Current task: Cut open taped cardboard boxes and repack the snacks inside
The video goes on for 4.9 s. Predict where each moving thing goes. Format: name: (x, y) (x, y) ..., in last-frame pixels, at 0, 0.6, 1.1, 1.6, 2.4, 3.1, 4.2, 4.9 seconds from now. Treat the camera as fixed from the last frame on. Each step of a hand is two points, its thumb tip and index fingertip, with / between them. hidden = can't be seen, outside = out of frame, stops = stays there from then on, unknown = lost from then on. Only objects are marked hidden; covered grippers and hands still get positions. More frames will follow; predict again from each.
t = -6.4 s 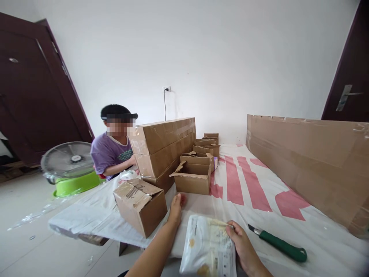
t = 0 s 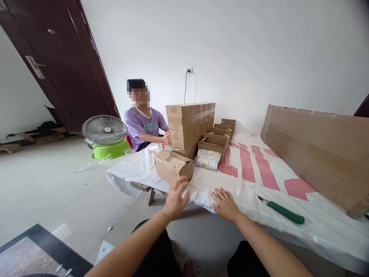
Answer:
small cardboard box with black print: (174, 167) (179, 171) (208, 180) (228, 185) stops
green utility knife: (282, 210) (282, 210) (282, 210) (282, 210) (279, 182) (235, 171) (274, 180) (269, 208)
left hand: (187, 191)/(190, 184) (167, 162)/(163, 159) (196, 177)/(191, 172) (210, 185)/(209, 177) (211, 183)/(211, 174) stops
right hand: (212, 205)/(212, 193) (211, 219)/(206, 200) (208, 243)/(205, 230) (238, 216)/(245, 205) (281, 186)/(280, 182) (237, 170)/(240, 174) (276, 182)/(274, 180) (252, 176)/(243, 176)

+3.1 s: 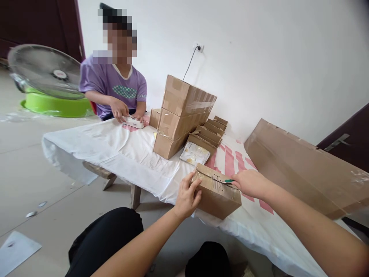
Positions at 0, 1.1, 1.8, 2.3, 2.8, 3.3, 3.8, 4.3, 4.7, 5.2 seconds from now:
green utility knife: (230, 182) (265, 199) (253, 227) stops
left hand: (197, 190)/(201, 181) (198, 189)/(202, 181) (199, 188)/(203, 179) (199, 189)/(203, 180) (200, 189)/(203, 179) (201, 189)/(204, 179) (198, 184)/(197, 172) (202, 187)/(200, 176) (203, 190)/(197, 170) (203, 190)/(198, 170)
right hand: (233, 181)/(233, 185) (266, 201)/(262, 197) (245, 189)/(235, 187) (247, 186)/(243, 188) (276, 231)/(274, 231) (273, 250)/(276, 251) (261, 216)/(259, 215) (244, 198)/(238, 195) (230, 195)/(229, 191) (237, 191)/(235, 182)

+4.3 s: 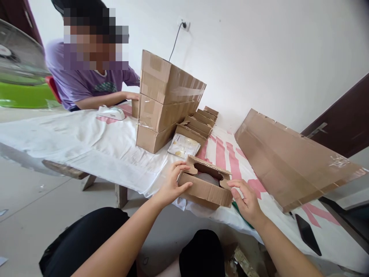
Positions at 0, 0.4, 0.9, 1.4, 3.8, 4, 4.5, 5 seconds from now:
small cardboard box with black print: (206, 185) (206, 181) (207, 183) (208, 184) (195, 173) (195, 169) (205, 174) (205, 174)
pink and blue packet: hidden hidden hidden hidden (211, 149) (227, 133) (231, 148) (220, 212)
left hand: (191, 181)/(189, 169) (192, 184)/(186, 163) (192, 183)/(186, 163) (192, 187)/(187, 163) (183, 180)/(180, 151) (180, 155)/(181, 139) (241, 158)/(229, 138) unknown
right hand: (234, 189)/(228, 186) (220, 186)/(219, 183) (228, 182)/(226, 172) (213, 190)/(206, 178) (216, 156)/(218, 149) (234, 139)/(239, 134) (237, 159)/(240, 150) (221, 232)/(219, 198)

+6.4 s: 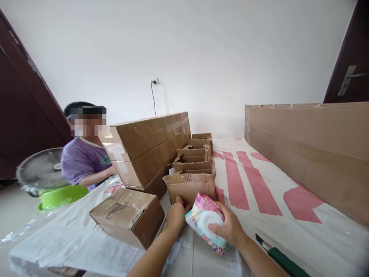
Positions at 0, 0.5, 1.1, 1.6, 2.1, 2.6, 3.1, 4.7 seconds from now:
small cardboard box with black print: (192, 189) (196, 176) (192, 171) stops
pink and blue packet: (208, 223) (206, 223) (207, 221) (207, 217) (195, 189) (183, 187) stops
small cardboard box with shiny tape: (127, 218) (127, 218) (127, 218) (127, 218) (127, 218) (127, 218) (127, 218) (205, 253)
left hand: (189, 205)/(184, 204) (195, 188)/(189, 187) (188, 180)/(188, 186) (199, 213)/(198, 192) (195, 200)/(198, 191) (200, 205)/(200, 192) (152, 227)/(154, 215) (165, 237)/(168, 227)
right hand: (208, 226)/(211, 202) (208, 226)/(211, 202) (208, 225)/(213, 200) (220, 205)/(222, 200) (218, 208)/(219, 208) (220, 211)/(219, 212) (220, 212)/(220, 214) (223, 205)/(227, 212)

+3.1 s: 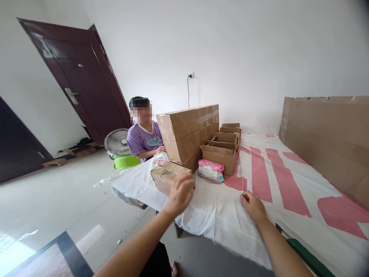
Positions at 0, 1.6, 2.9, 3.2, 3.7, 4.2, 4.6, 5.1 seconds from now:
green utility knife: (304, 252) hidden (214, 195) (217, 197) (251, 213) (257, 215) (268, 222) (275, 226)
small cardboard box with shiny tape: (170, 178) (225, 218) (228, 225) (228, 225) (230, 222) (231, 222) (233, 224) (233, 225)
left hand: (190, 188)/(191, 181) (199, 196)/(201, 192) (204, 198)/(206, 191) (204, 198)/(206, 191) (205, 198)/(209, 197) (205, 198)/(212, 197) stops
right hand: (242, 196)/(241, 198) (245, 190)/(248, 197) (222, 196)/(216, 192) (231, 199)/(226, 199) (264, 215)/(263, 220) (270, 217)/(270, 226) (285, 226)/(282, 233) (295, 230)/(292, 239)

